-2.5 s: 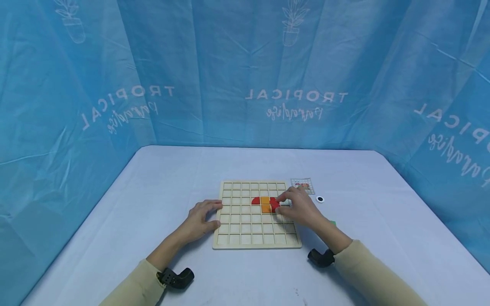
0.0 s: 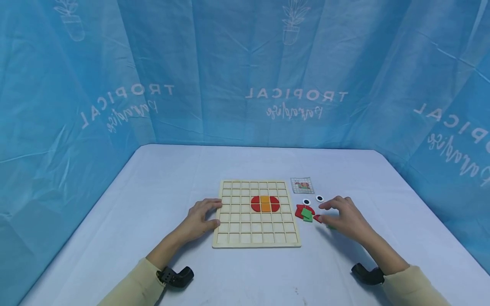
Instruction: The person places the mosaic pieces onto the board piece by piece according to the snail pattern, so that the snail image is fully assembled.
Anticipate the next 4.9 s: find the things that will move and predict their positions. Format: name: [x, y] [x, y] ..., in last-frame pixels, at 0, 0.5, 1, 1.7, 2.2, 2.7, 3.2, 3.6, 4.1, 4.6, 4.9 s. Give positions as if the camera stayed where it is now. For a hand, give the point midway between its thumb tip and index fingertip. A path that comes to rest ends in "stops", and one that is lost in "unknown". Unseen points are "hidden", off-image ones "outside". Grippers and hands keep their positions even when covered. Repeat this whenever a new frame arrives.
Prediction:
green square mosaic piece: [331, 225] [331, 224] [331, 224] [293, 213] [268, 214] stops
right hand: [312, 213] [323, 224] [324, 225] [288, 215] [263, 214] [261, 216] [261, 217] [267, 211] [298, 205] [316, 212] [317, 216]

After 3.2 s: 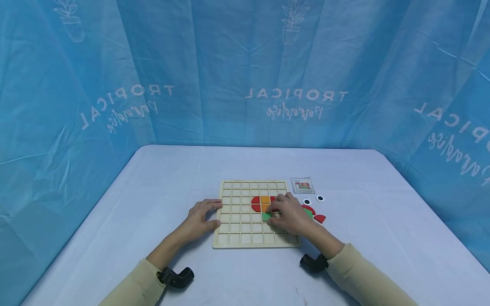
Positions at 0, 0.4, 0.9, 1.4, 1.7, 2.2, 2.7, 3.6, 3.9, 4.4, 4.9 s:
red quarter-circle mosaic piece: [320, 218] [320, 218] [320, 218] [320, 218] [320, 218] [318, 218] [317, 219] [278, 216] stops
right hand: [261, 217] [267, 212] [298, 205] [316, 212] [317, 216] [310, 216] [311, 219] [271, 216] [271, 217] [275, 212] [301, 206]

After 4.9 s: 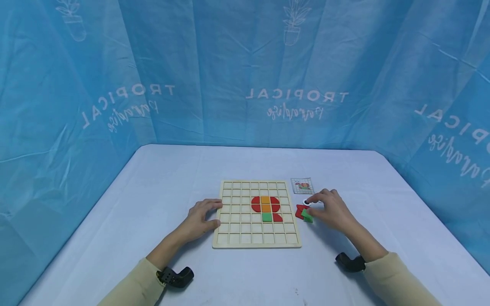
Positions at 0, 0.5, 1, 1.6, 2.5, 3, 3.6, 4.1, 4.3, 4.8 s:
green square mosaic piece: [306, 213] [306, 213] [306, 212] [275, 206] [256, 216] stops
right hand: [301, 207] [301, 214] [302, 212] [271, 207] [251, 216] [252, 216] [282, 204] [292, 206] stops

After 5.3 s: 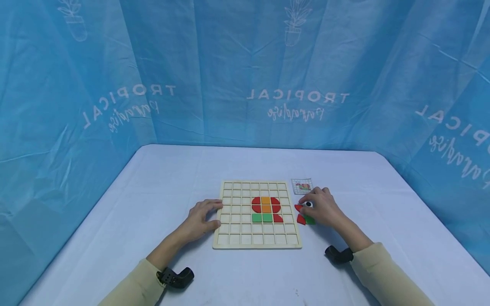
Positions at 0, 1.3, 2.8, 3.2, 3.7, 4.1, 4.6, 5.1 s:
red quarter-circle mosaic piece: [299, 207] [252, 214] [246, 217] stops
green square mosaic piece: [310, 221] [310, 221] hidden [310, 219] [319, 226] [321, 225] [311, 219] [266, 208]
right hand: [293, 207] [248, 215] [276, 212] [300, 219] [311, 227] [315, 225] [306, 220] [262, 209]

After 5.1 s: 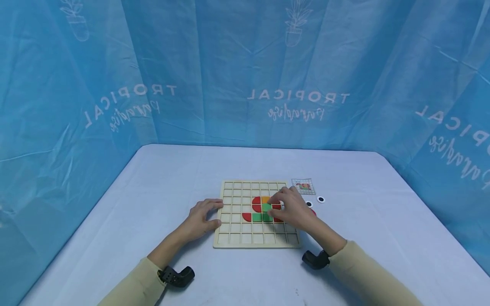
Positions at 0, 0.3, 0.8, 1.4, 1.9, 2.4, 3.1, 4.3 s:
green square mosaic piece: [266, 207] [251, 206] [247, 207] stops
red quarter-circle mosaic piece: [301, 219] [301, 219] [301, 219] [301, 219] [301, 219] [301, 219] [301, 217] [246, 195]
right hand: [262, 209] [247, 207] [242, 206] [246, 205] [283, 206] [298, 218] [294, 218] [241, 195]

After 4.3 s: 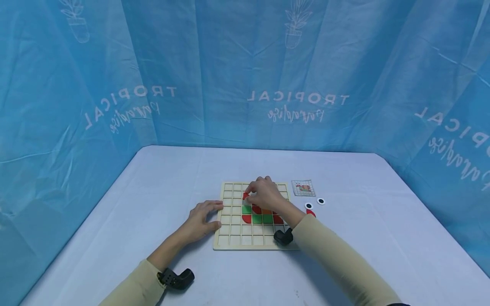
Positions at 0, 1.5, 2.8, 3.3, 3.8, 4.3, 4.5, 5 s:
red quarter-circle mosaic piece: [311, 213] [311, 213] [305, 218] [307, 218] [275, 204] [239, 198] stops
right hand: [241, 196] [270, 194] [298, 219] [303, 218] [272, 204] [236, 197] [234, 197] [233, 201]

